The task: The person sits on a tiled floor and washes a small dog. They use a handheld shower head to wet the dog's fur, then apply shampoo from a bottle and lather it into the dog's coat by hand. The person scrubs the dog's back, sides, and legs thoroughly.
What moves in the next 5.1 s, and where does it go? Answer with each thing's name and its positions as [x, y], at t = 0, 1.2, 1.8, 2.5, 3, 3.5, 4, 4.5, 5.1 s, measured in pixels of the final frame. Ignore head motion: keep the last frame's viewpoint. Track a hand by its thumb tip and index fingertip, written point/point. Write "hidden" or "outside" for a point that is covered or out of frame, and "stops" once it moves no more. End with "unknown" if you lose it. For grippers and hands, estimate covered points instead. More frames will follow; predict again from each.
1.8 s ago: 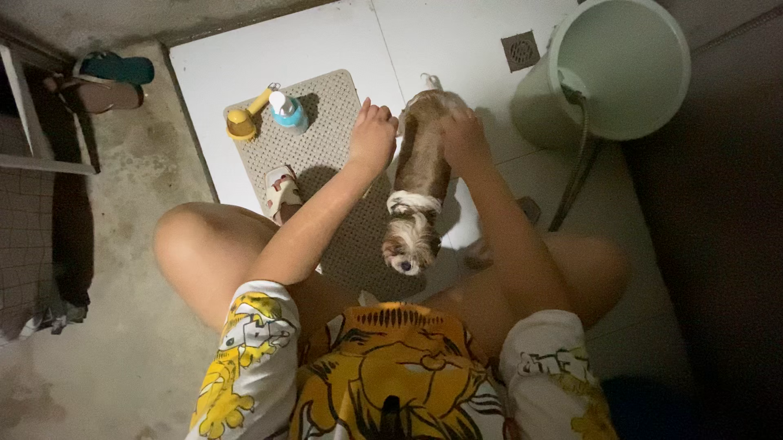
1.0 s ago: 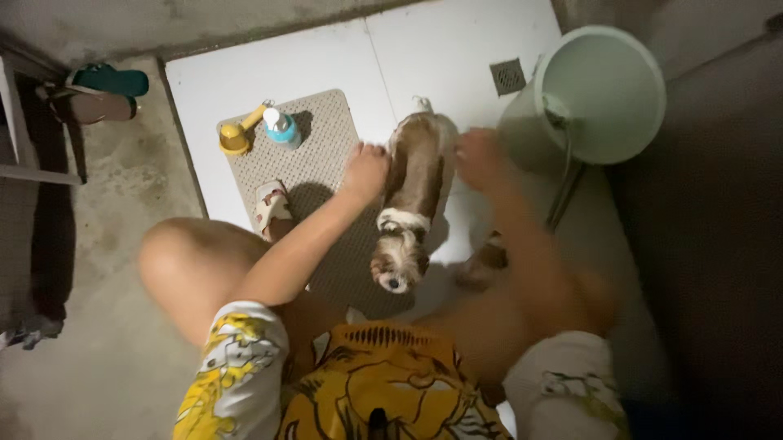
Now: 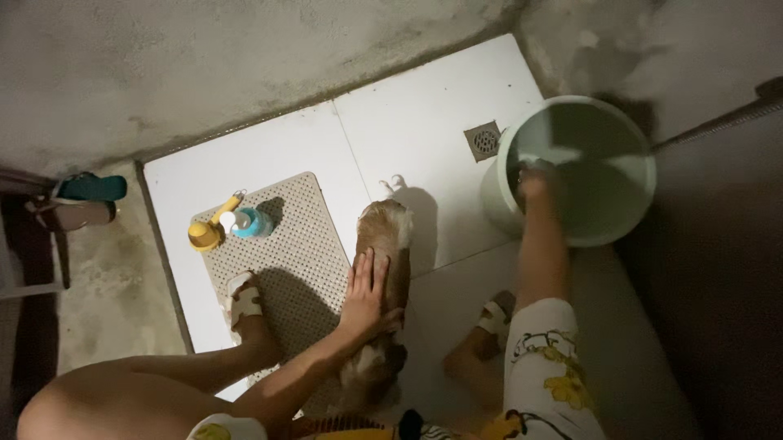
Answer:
chrome handheld shower head: [533, 171] [434, 288] [400, 366] [348, 342] [382, 317] [395, 289] [392, 235] [378, 226] [417, 228]
left hand: [403, 314]/[381, 257] [364, 302]/[369, 294] [368, 333]/[386, 329] [379, 308]/[401, 309] [373, 300]/[406, 303] [375, 260]/[397, 260] [388, 233]/[394, 232] [374, 229]/[382, 235] [378, 241]/[380, 242]
right hand: [521, 173]/[530, 177] [476, 321]/[471, 344] [448, 399]/[453, 390] [384, 376]/[424, 391] [427, 362]/[434, 356] [433, 336]/[448, 359] [428, 277]/[436, 280] [414, 261]/[439, 287] [464, 266]/[465, 300]

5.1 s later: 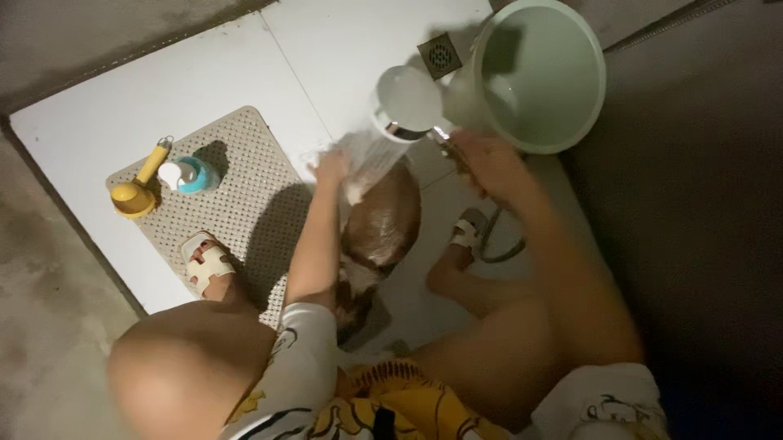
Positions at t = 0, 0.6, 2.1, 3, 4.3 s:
chrome handheld shower head: [407, 104] [432, 92] [405, 354] [404, 329] [383, 284]
left hand: [338, 155]/[340, 157] [395, 177]/[391, 172] [346, 287]/[381, 264] [361, 332]/[352, 314] [347, 324]/[359, 310]
right hand: [464, 135]/[463, 172] [479, 122]/[475, 157] [441, 350]/[443, 329] [428, 327]/[426, 304] [430, 290]/[424, 286]

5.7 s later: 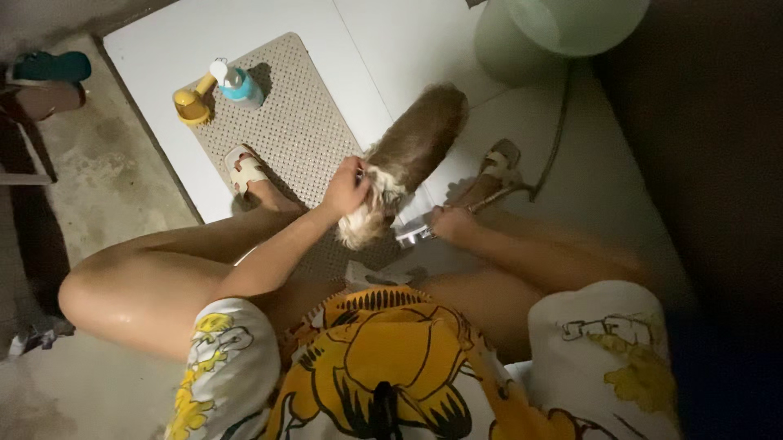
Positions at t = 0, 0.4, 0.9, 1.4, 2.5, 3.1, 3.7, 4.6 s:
chrome handheld shower head: [412, 237] [404, 234] [388, 240] [380, 232] [424, 180] outside [540, 4] [564, 8]
blue shampoo pump bottle: [239, 86] [239, 86] [239, 86] [239, 86] [239, 86] [239, 86] [239, 82] [365, 61]
left hand: [365, 179]/[362, 174] [349, 157]/[370, 182] [352, 170]/[375, 175] [379, 155]/[371, 150] [362, 148]/[363, 151] [273, 102]/[266, 108] [238, 74]/[220, 62] [324, 24]/outside
right hand: [436, 232]/[440, 228] [444, 232]/[434, 213] [429, 244]/[431, 238] [419, 236]/[415, 215] [473, 180]/[470, 164] [575, 0]/outside [539, 25]/[565, 5] [335, 48]/outside

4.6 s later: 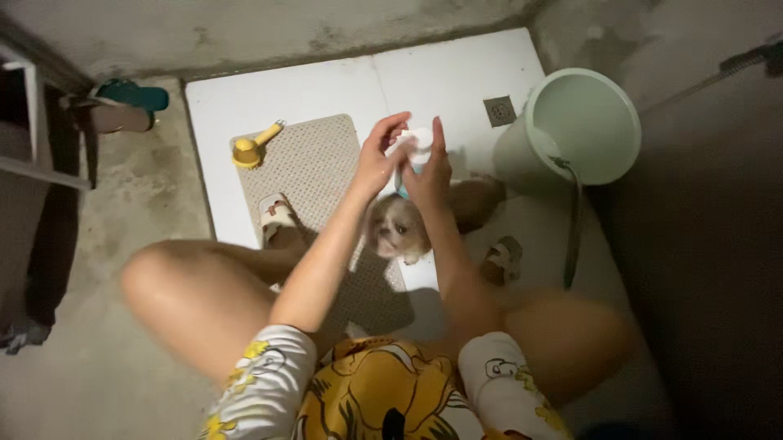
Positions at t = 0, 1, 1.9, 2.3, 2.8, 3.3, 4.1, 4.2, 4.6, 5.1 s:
blue shampoo pump bottle: [409, 165] [315, 182] [294, 211] [294, 211] [294, 211] [298, 204] [305, 193] [299, 206] stops
small brown and white dog: [453, 210] [453, 210] [453, 210] [424, 222] [409, 154] [374, 107] [372, 143] stops
left hand: [403, 136]/[407, 117] [280, 166]/[293, 159] [416, 179]/[410, 164] [429, 207]/[421, 204] [414, 132]/[393, 137] [384, 72]/[374, 71] [306, 176]/[295, 183] [302, 189]/[292, 195] [296, 199]/[290, 200] [299, 195]/[297, 184]
right hand: [402, 152]/[440, 122] [308, 188]/[300, 164] [434, 204]/[426, 196] [458, 207]/[448, 199] [445, 137]/[430, 130] [410, 71]/[391, 67] [407, 156]/[404, 165] [404, 151]/[402, 160] [409, 130]/[408, 137] [415, 120]/[414, 125]

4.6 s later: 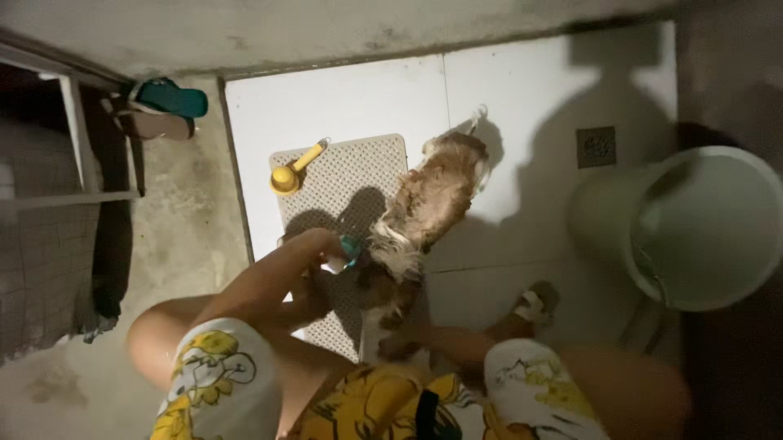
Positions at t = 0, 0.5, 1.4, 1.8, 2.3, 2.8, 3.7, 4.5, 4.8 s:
blue shampoo pump bottle: [344, 253] [341, 256] [336, 211] [330, 213] [330, 205] [327, 209] [335, 234] stops
left hand: [338, 257]/[333, 250] [342, 254]/[342, 237] [290, 206]/[307, 187] [295, 200]/[309, 186] [292, 199]/[305, 182] [292, 202]/[304, 185] [420, 226]/[426, 183] [424, 264]/[399, 209] [431, 243]/[445, 218]
right hand: [473, 202]/[470, 207] [482, 200]/[479, 204] [328, 201]/[331, 190] [320, 203]/[329, 181] [324, 195]/[334, 180] [320, 196]/[330, 184] [437, 220]/[428, 225] [414, 226]/[408, 208] [453, 193]/[467, 174]

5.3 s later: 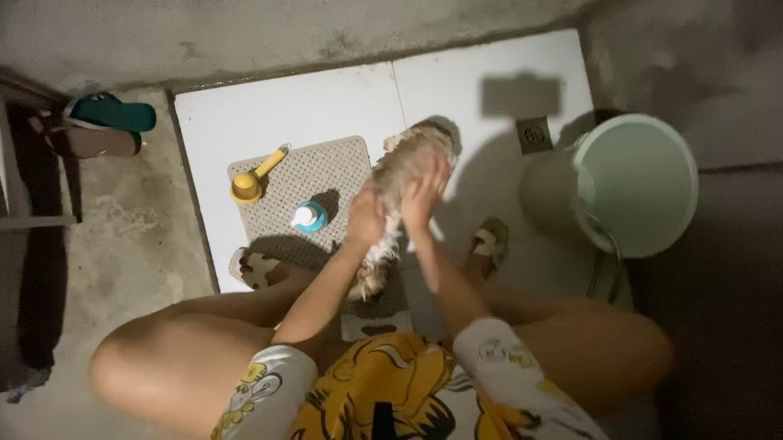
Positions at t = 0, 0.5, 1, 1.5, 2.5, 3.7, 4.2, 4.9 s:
left hand: [379, 198]/[369, 180] [393, 177]/[395, 161] [424, 163]/[426, 141] [399, 239]/[366, 185] [374, 203]/[367, 200] [400, 203]/[399, 167] [366, 191]/[367, 198] [374, 251]/[351, 220]
right hand: [411, 177]/[420, 157] [391, 190]/[390, 170] [416, 172]/[422, 164] [396, 173]/[394, 161] [388, 194]/[386, 178] [410, 144]/[407, 124] [404, 180]/[442, 165] [366, 230]/[358, 220]

